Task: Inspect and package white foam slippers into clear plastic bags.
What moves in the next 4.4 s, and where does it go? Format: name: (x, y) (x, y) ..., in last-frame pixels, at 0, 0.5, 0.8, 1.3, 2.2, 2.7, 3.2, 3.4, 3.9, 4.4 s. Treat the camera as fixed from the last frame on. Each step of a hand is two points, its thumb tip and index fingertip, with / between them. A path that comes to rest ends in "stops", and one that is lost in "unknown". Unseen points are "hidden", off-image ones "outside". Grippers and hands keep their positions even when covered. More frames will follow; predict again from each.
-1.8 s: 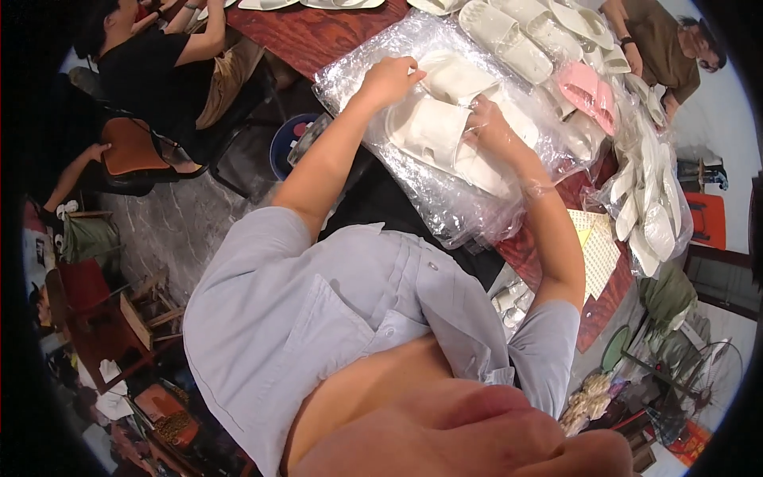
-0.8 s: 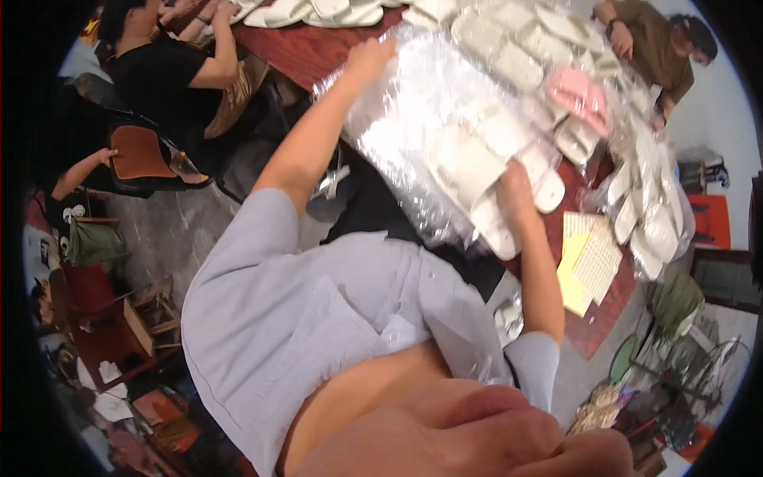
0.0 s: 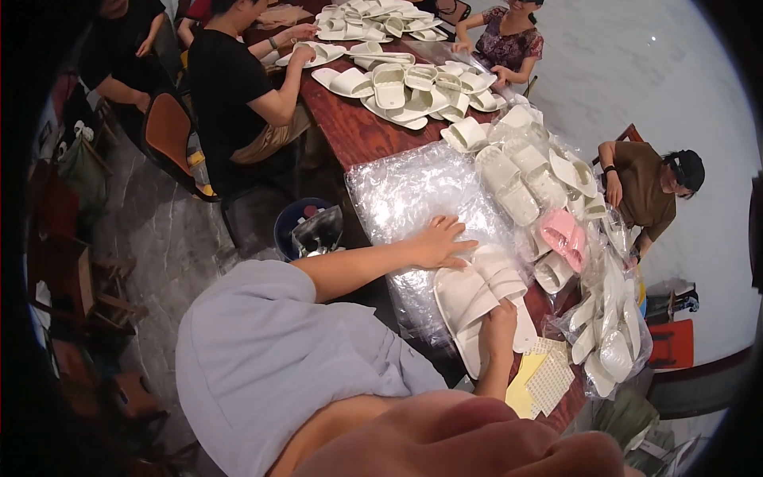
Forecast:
white foam slipper: (467, 310) (537, 345) (428, 239) (471, 250) (468, 270) (466, 277) (468, 284) (461, 304) (448, 292) (458, 289)
white foam slipper: (507, 289) (577, 323) (466, 193) (511, 251) (516, 277) (519, 283) (519, 283) (510, 301) (509, 289) (509, 289)
left hand: (464, 269)/(478, 246) (462, 272)/(486, 257) (448, 263)/(471, 241) (466, 274)/(480, 248) (486, 241)/(497, 221) (475, 241)/(484, 237) (479, 241)/(484, 236) (481, 233)/(485, 228) (466, 227)/(471, 222) (474, 238)/(480, 235)
right hand: (488, 316)/(486, 306) (551, 353)/(554, 340) (469, 243)/(473, 232) (495, 254)/(493, 247) (484, 277)/(487, 273) (466, 302)/(469, 288) (480, 312)/(485, 302) (502, 323)/(508, 315) (444, 310)/(449, 306) (449, 320)/(455, 318)

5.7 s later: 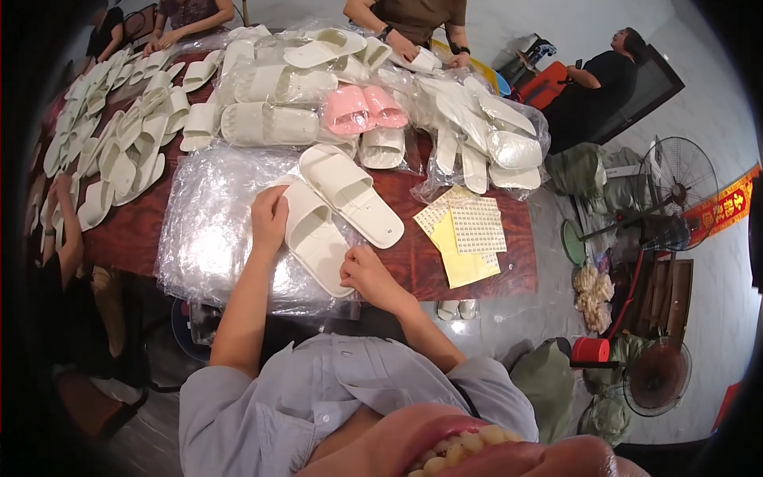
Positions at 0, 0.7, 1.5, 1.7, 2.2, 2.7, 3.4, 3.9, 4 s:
white foam slipper: (316, 236) (315, 232) (314, 231) (317, 231) (328, 236) (368, 200) hidden hidden hidden
white foam slipper: (352, 196) (352, 196) (352, 196) (352, 196) (353, 186) (385, 158) hidden hidden hidden
left hand: (283, 200)/(285, 189) (287, 199)/(289, 189) (285, 199)/(288, 188) (287, 199)/(290, 188) (291, 198)/(293, 189) (309, 192)/(302, 173) (338, 215)/(329, 188) (325, 211)/(324, 185) (328, 212)/(324, 187)
right hand: (345, 286)/(347, 279) (346, 279)/(346, 269) (344, 282)/(347, 272) (346, 278)/(349, 269) (321, 238)/(321, 225) (382, 186)/(378, 180) (149, 86)/(149, 77) (315, 242)/(296, 219) (359, 258)/(343, 227)

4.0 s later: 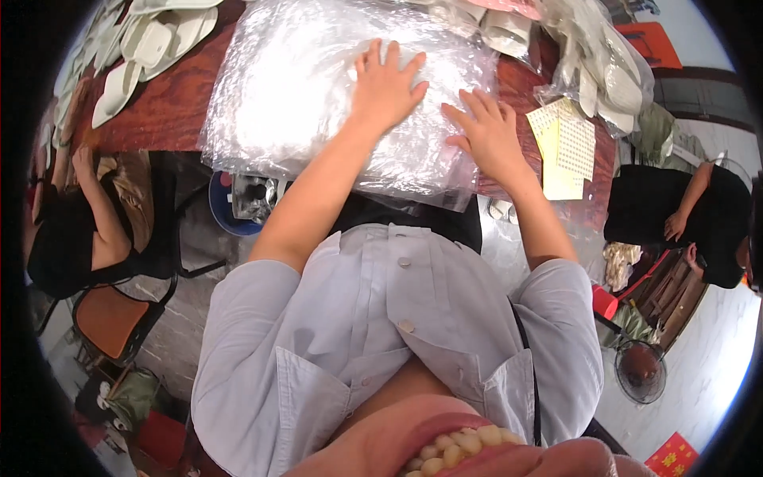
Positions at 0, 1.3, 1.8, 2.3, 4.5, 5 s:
white foam slipper: outside outside outside outside (389, 85) (394, 68)
left hand: (424, 84)/(424, 57) (420, 118)/(430, 91) (421, 131)/(434, 101) (422, 124)/(432, 95) (425, 105)/(430, 82) (429, 117)/(427, 104)
right hand: (454, 142)/(446, 105) outside outside outside (394, 80)/(386, 72) (404, 55)/(389, 43)

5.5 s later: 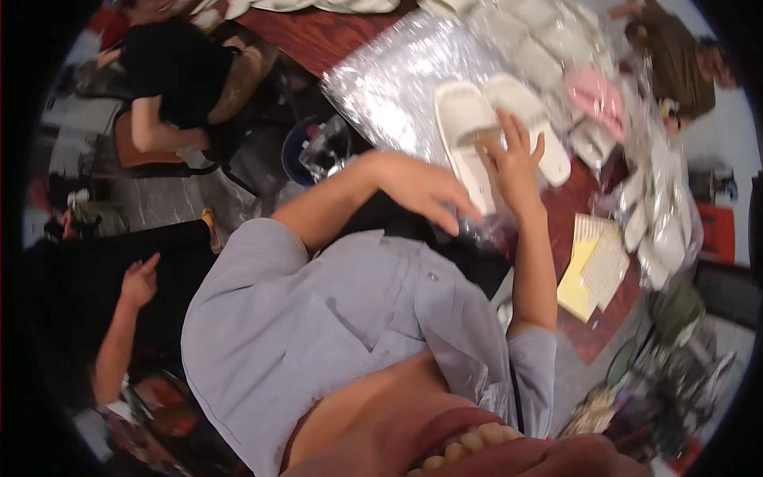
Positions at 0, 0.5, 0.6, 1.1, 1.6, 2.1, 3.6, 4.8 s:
white foam slipper: (467, 143) (462, 164) (463, 164) (474, 159) (473, 160) (475, 155) (477, 148) (472, 123)
white foam slipper: (531, 125) (531, 140) (533, 137) (528, 140) (527, 141) (526, 142) (523, 129) (524, 105)
left hand: (451, 238)/(478, 226) (508, 148)/(529, 122) (500, 150)/(522, 123) (517, 141)/(526, 107) (518, 133)/(528, 106) (519, 141)/(530, 111) (521, 135)/(530, 107) (506, 90)/(511, 58)
right hand: (490, 154)/(486, 144) (515, 203)/(513, 191) (548, 195)/(551, 183) (553, 179)/(557, 172) (549, 184)/(554, 177) (555, 187)/(558, 184) (534, 183)/(538, 170) (494, 200)/(519, 179)

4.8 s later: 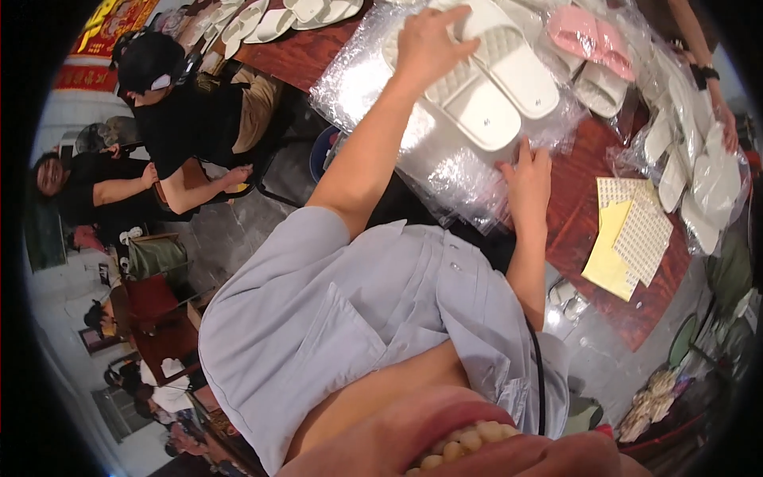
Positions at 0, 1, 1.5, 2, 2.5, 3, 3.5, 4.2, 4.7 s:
white foam slipper: (463, 93) outside outside stops
white foam slipper: (510, 60) outside (316, 16) stops
pair of white foam slippers: (481, 5) (481, 5) (481, 5) (481, 5) (488, 4) outside outside (450, 97) (460, 98)
clear plastic bag: (485, 7) (485, 7) (485, 7) (485, 7) (495, 6) outside outside (471, 104) (481, 105)
left hand: (476, 49)/(470, 15) outside (508, 163)/(534, 135) (509, 169)/(523, 134) (511, 170)/(527, 137) (517, 173)/(531, 141) (517, 171)/(532, 138) (514, 176)/(528, 139) (507, 198)/(541, 165)
right hand: (504, 169)/(526, 141) (500, 169)/(520, 146) (507, 168)/(523, 134) (537, 137)/(542, 113) (507, 7)/outside outside unknown

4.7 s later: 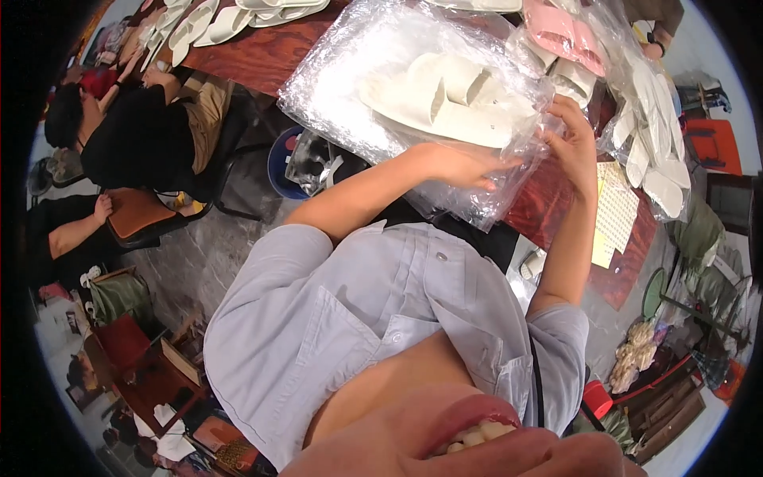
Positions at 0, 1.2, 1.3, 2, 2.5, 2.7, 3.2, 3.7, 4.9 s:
pair of white foam slippers: (451, 100) (453, 114) (451, 114) (503, 147) (500, 148) (500, 148) (501, 143) (501, 147) (471, 28)
left hand: (495, 194)/(524, 160) (438, 70)/(448, 54) (438, 72)/(448, 54) (432, 87)/(439, 65) (431, 92)/(437, 70) (431, 95)/(437, 69) (438, 93)/(453, 61) (445, 98)/(447, 88) (457, 107)/(476, 81)
right hand: (543, 125)/(541, 110) (449, 148)/(435, 125) (437, 144)/(427, 124) (497, 163)/(495, 157) (501, 163)/(500, 158) (500, 163)/(499, 157) (502, 158)/(499, 147) (501, 157)/(502, 156) outside

